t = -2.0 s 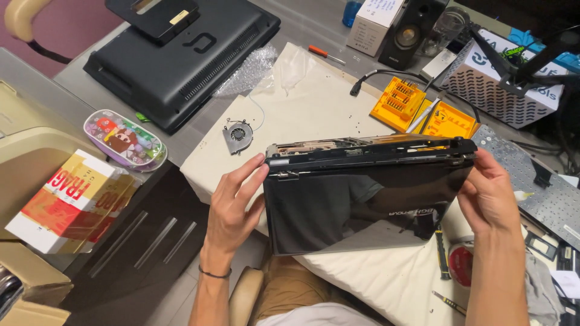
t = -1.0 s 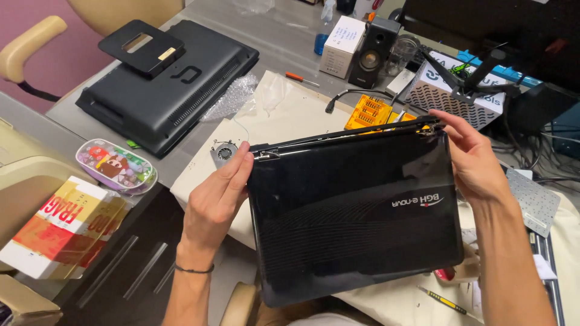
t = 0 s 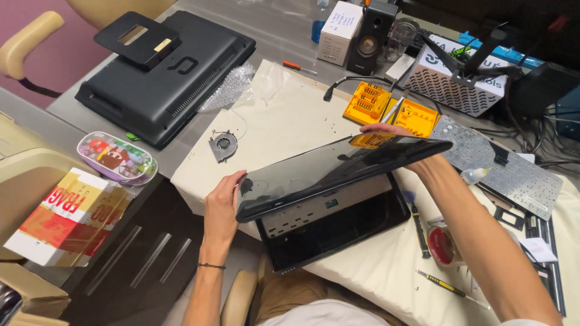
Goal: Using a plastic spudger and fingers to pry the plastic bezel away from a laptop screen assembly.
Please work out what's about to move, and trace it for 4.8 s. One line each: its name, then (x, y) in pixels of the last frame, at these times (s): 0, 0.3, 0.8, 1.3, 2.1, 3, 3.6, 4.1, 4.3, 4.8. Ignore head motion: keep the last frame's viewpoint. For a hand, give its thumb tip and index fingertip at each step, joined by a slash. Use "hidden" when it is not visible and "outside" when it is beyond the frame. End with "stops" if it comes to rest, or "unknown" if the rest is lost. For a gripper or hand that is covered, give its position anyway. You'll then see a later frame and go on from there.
black laptop with keyboard removed: (337, 195) (331, 196) (329, 197) (323, 189) (316, 175) (306, 159) (303, 159) (299, 162) (303, 170) (323, 170)
left hand: (236, 183)/(246, 172) (237, 183)/(246, 173) (238, 198)/(250, 171) (232, 191)/(249, 174) (225, 167)/(234, 184) (216, 126)/(227, 166) (216, 124)/(216, 159) (219, 147)/(217, 178) (220, 164)/(241, 194) (247, 195)/(279, 213)
right hand: (377, 152)/(366, 129) (368, 156)/(361, 133) (366, 162)/(363, 143) (272, 274)/(264, 243) (245, 226)/(241, 190) (245, 225)/(241, 192) (273, 264)/(274, 229) (322, 257)/(332, 227) (358, 249)/(365, 212) (414, 196)/(419, 171)

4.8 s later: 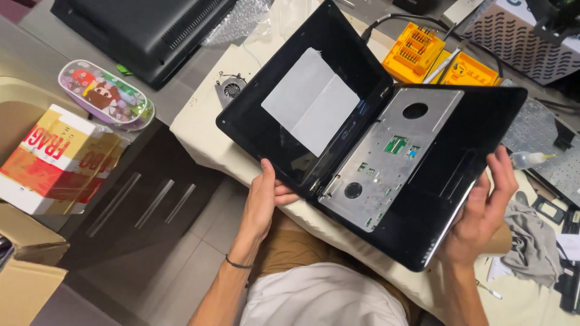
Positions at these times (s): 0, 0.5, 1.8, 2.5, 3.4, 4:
black laptop with keyboard removed: (362, 140) (372, 143) (367, 128) (363, 128) (358, 133) (357, 133)
left hand: (266, 159)/(299, 180) (292, 187)/(296, 214) (361, 218)/(363, 203) (356, 218)/(348, 204) (350, 211)/(349, 204) (348, 203)/(343, 199)
right hand: (481, 190)/(490, 157) (485, 157)/(501, 131) (381, 220)/(431, 206) (379, 216)/(424, 202) (379, 216)/(422, 195) (378, 213)/(416, 191)

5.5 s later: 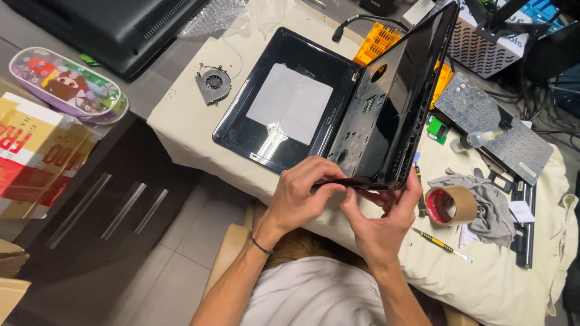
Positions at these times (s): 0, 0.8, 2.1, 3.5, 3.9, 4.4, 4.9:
black laptop with keyboard removed: (346, 113) (348, 114) (343, 113) (362, 111) stops
left hand: (345, 182)/(343, 176) (344, 183)/(342, 176) (337, 188)/(339, 178) (376, 183)/(375, 176) (378, 181)/(377, 175) (380, 182)/(377, 176) (375, 180)/(377, 176)
right hand: (352, 191)/(403, 165) (356, 194)/(407, 165) (360, 187)/(409, 156) (350, 188)/(377, 182) (355, 187)/(382, 183) (358, 185)/(383, 183) (364, 193)/(380, 184)

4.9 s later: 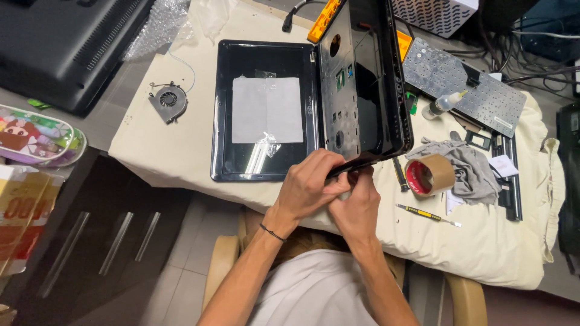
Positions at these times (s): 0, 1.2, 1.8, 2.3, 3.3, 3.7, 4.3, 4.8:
left hand: (343, 170)/(343, 166) (335, 171)/(339, 161) (340, 173)/(360, 163) (342, 173)/(361, 164) (337, 173)/(344, 158) (338, 177)/(341, 166) (331, 176)/(331, 170) (329, 176)/(328, 174)

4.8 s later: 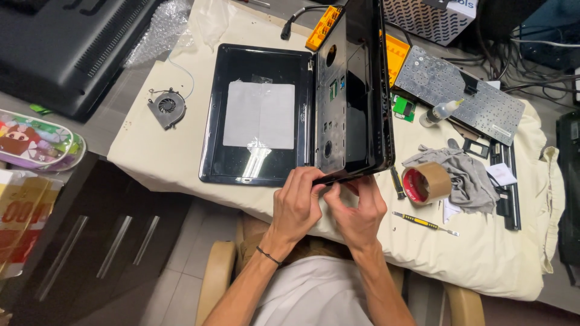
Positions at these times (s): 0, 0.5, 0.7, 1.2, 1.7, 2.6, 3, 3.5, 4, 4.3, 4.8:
yellow and black double-ended spudger: (421, 222) (421, 222) (421, 222) (421, 222) (397, 221) (350, 220) (332, 227) (320, 219) (318, 214) (318, 212) (317, 210)
left hand: (323, 181)/(323, 179) (324, 180)/(321, 177) (324, 181)/(322, 176) (327, 183)/(326, 174) (306, 167)/(311, 166) (340, 181)/(336, 170) stops
right hand: (337, 181)/(347, 175) (321, 187)/(335, 174) (319, 187)/(334, 177) (324, 186)/(332, 180) (398, 176)/(398, 175) (342, 225)/(343, 212) (324, 227)/(324, 210) (310, 221)/(313, 210) (308, 217)/(313, 207) stops

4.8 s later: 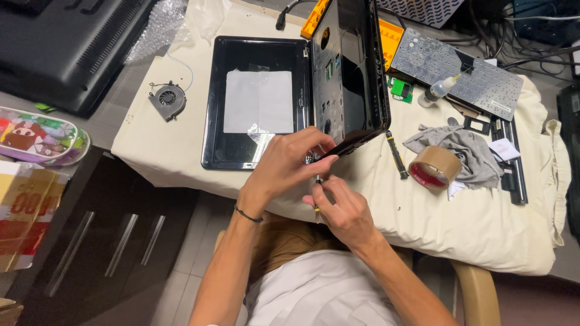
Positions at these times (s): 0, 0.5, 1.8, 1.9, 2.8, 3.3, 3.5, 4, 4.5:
yellow and black double-ended spudger: (317, 190) (317, 190) (318, 191) (318, 191) (318, 191) (318, 191) (319, 192) (350, 207) (383, 174)
left hand: (336, 159)/(333, 149) (336, 160)/(333, 150) (334, 159)/(332, 150) (334, 159)/(333, 149) (334, 159)/(331, 150) (335, 158)/(332, 150) (334, 159)/(332, 150) (333, 155)/(331, 151) (332, 182)/(308, 201)
right hand: (306, 198)/(312, 187) (307, 195)/(313, 186) (305, 197)/(315, 187) (305, 197)/(315, 187) (303, 196)/(315, 186) (304, 196)/(317, 186) (307, 201)/(316, 188) (341, 205)/(342, 200) (361, 198)/(367, 179)

